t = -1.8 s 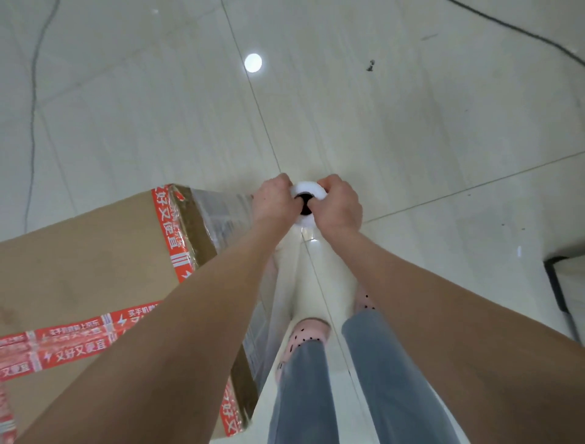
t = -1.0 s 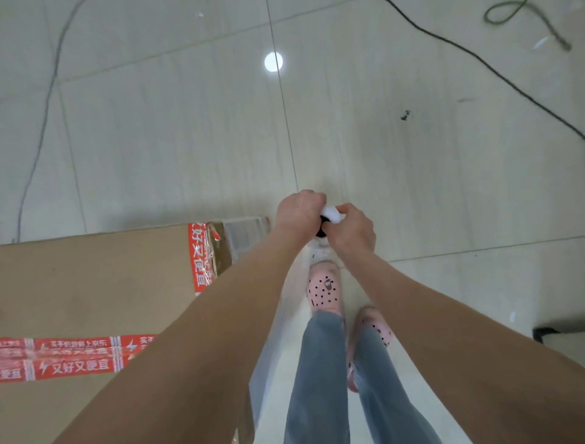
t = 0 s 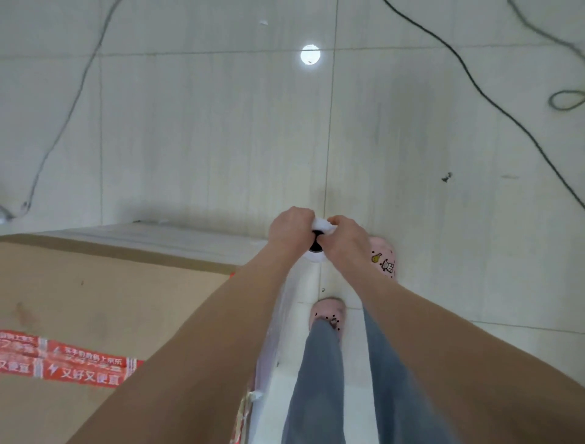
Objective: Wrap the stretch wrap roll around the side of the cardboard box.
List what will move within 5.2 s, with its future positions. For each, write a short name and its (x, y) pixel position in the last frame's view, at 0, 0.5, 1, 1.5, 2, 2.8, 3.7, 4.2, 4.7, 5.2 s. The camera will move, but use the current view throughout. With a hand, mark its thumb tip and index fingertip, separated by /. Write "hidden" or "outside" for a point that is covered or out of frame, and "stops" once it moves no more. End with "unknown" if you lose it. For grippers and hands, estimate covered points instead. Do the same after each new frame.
roll of clear stretch wrap: (317, 239) (282, 207) (279, 196) (247, 185) (231, 167) (185, 148) (149, 138) (119, 149) (121, 147) (104, 153)
left hand: (304, 227)/(304, 227) (272, 205)/(261, 209) (266, 187)/(261, 185) (240, 180)/(224, 172) (214, 162)/(217, 158) (169, 146)/(172, 142) (133, 139)/(139, 135) (111, 154)/(111, 160) (109, 153)/(99, 142) (90, 160)/(94, 159)
right hand: (325, 233)/(327, 218) (288, 203)/(298, 191) (285, 186)/(282, 175) (254, 179)/(259, 176) (236, 161)/(237, 156) (188, 141)/(188, 132) (150, 133)/(150, 126) (116, 138)/(122, 133) (120, 143)/(119, 136) (98, 142)/(96, 140)

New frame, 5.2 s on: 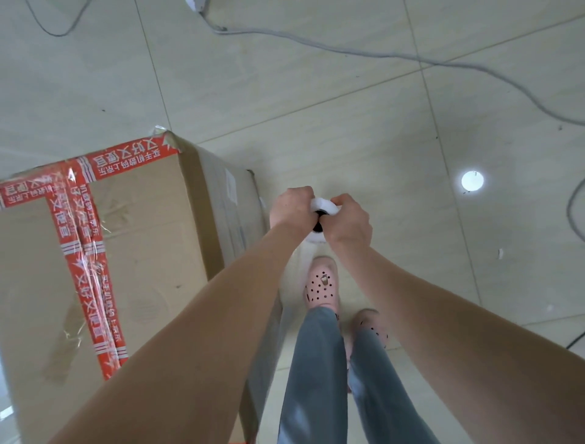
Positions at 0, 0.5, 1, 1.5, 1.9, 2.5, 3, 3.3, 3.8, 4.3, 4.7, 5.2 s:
roll of clear stretch wrap: (319, 220) (291, 185) (293, 165) (288, 138) (287, 129) (251, 103) (259, 106) (243, 91) (186, 66) (181, 71) (157, 66) (162, 69)
left hand: (307, 208)/(309, 202) (281, 181)/(276, 171) (280, 160)/(277, 160) (274, 133)/(271, 127) (271, 117)/(274, 118) (242, 105)/(235, 111) (246, 101)/(251, 101) (227, 88)/(234, 89) (181, 70)/(184, 91) (166, 68)/(172, 64) (149, 71)/(144, 70) (144, 63)/(145, 54)
right hand: (330, 215)/(330, 203) (299, 186)/(303, 172) (302, 160)/(299, 141) (294, 135)/(291, 128) (293, 124)/(288, 125) (255, 97)/(258, 89) (261, 102)/(254, 102) (249, 83)/(243, 83) (187, 63)/(206, 62) (183, 65)/(189, 58) (158, 53)/(161, 47) (162, 61)/(167, 55)

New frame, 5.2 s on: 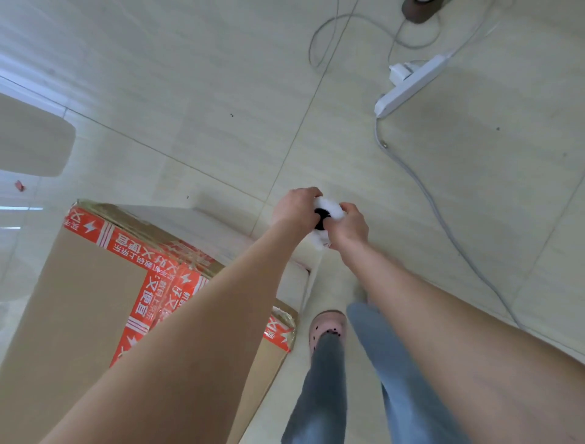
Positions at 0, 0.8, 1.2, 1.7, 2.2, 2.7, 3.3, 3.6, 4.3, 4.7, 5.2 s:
roll of clear stretch wrap: (322, 220) (264, 174) (268, 172) (248, 160) (202, 159) (190, 150) (164, 145) (153, 140) (115, 150) (107, 148) (67, 153)
left hand: (313, 209)/(318, 191) (258, 176)/(248, 183) (258, 167)/(258, 153) (233, 159)/(232, 156) (193, 162)/(186, 163) (173, 152)/(176, 149) (151, 145)/(146, 138) (137, 143)/(141, 141) (105, 155)/(96, 147) (88, 152)/(89, 151) (62, 162)/(61, 173)
right hand: (328, 219)/(335, 205) (269, 168)/(275, 157) (271, 168)/(264, 168) (251, 152)/(245, 148) (206, 153)/(208, 153) (189, 141)/(187, 136) (163, 136)/(158, 130) (153, 126)/(145, 128) (114, 146)/(119, 148) (105, 140)/(105, 137) (64, 148)/(74, 141)

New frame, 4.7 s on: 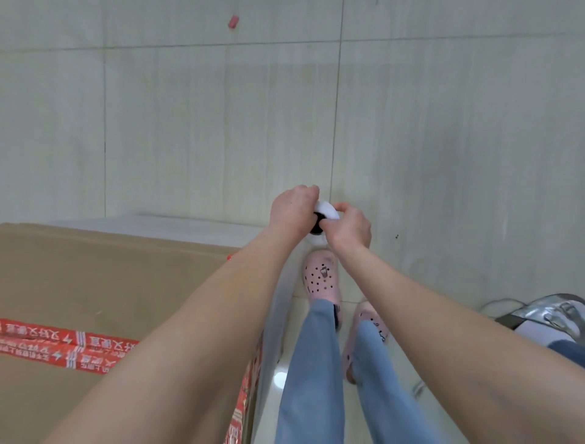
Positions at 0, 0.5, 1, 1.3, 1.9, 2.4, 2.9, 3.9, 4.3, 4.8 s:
roll of clear stretch wrap: (319, 222) (296, 180) (289, 169) (256, 156) (254, 154) (212, 137) (216, 132) (155, 130) (131, 128) (110, 137)
left hand: (308, 208)/(308, 200) (286, 181)/(274, 186) (274, 163)/(273, 163) (245, 158)/(240, 160) (238, 145)/(246, 139) (208, 141)/(202, 147) (203, 125)/(209, 120) (139, 134)/(138, 126) (121, 136)/(118, 136) (99, 143)/(95, 145)
right hand: (327, 221)/(329, 208) (301, 179)/(312, 172) (299, 164)/(300, 152) (262, 154)/(271, 141) (253, 150)/(262, 136) (216, 126)/(224, 114) (214, 121)/(215, 123) (153, 123)/(158, 116) (128, 113)/(125, 108) (107, 129)/(111, 120)

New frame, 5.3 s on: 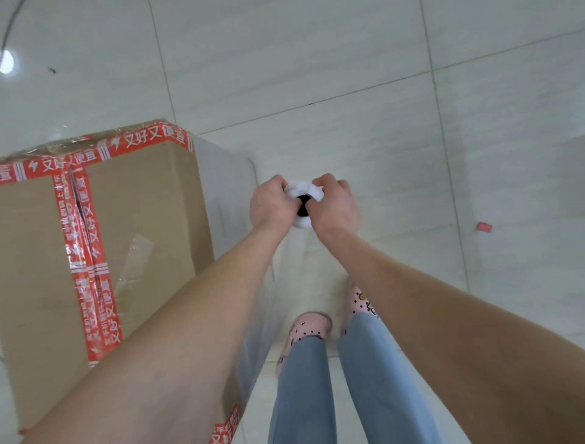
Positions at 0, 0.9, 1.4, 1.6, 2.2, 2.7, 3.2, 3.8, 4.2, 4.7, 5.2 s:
roll of clear stretch wrap: (303, 204) (279, 174) (265, 155) (271, 154) (240, 109) (248, 110) (195, 84) (198, 86) (187, 74) (165, 66) (156, 59)
left hand: (291, 196)/(288, 195) (265, 160)/(266, 156) (253, 150)/(246, 143) (256, 140)/(261, 131) (230, 109)/(220, 117) (239, 93)/(237, 88) (186, 84)/(179, 88) (184, 81)/(189, 71) (170, 69)/(168, 69) (157, 68)/(148, 71) (139, 55)/(147, 56)
right hand: (317, 199)/(316, 183) (285, 168)/(288, 151) (270, 150)/(279, 138) (273, 150)/(281, 138) (250, 98)/(250, 81) (247, 106)/(256, 96) (198, 73)/(211, 71) (199, 79)/(201, 82) (191, 67)/(194, 57) (167, 62)/(177, 51) (156, 51)/(159, 42)

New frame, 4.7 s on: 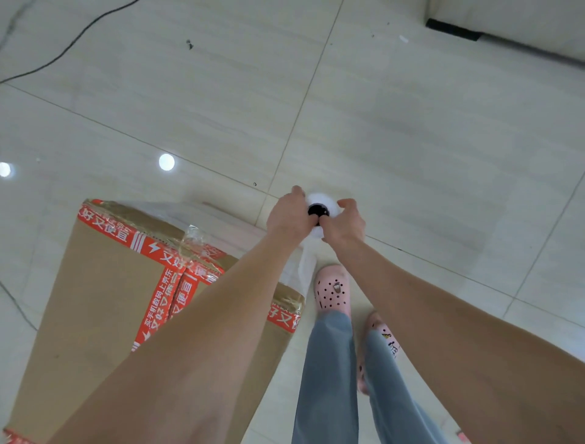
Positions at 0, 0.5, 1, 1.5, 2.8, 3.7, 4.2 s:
roll of clear stretch wrap: (318, 213) (316, 206) (288, 182) (293, 171) (250, 150) (204, 138) (184, 131)
left hand: (311, 214)/(300, 203) (303, 195)/(308, 191) (279, 181)/(271, 180) (278, 157)/(283, 156) (232, 147)/(235, 144) (191, 135)/(190, 121) (171, 134)/(172, 135)
right hand: (323, 217)/(336, 203) (322, 206)/(327, 190) (297, 182)/(304, 163) (300, 166)/(295, 156) (253, 150)/(254, 144) (203, 133)/(203, 119) (184, 119)/(178, 110)

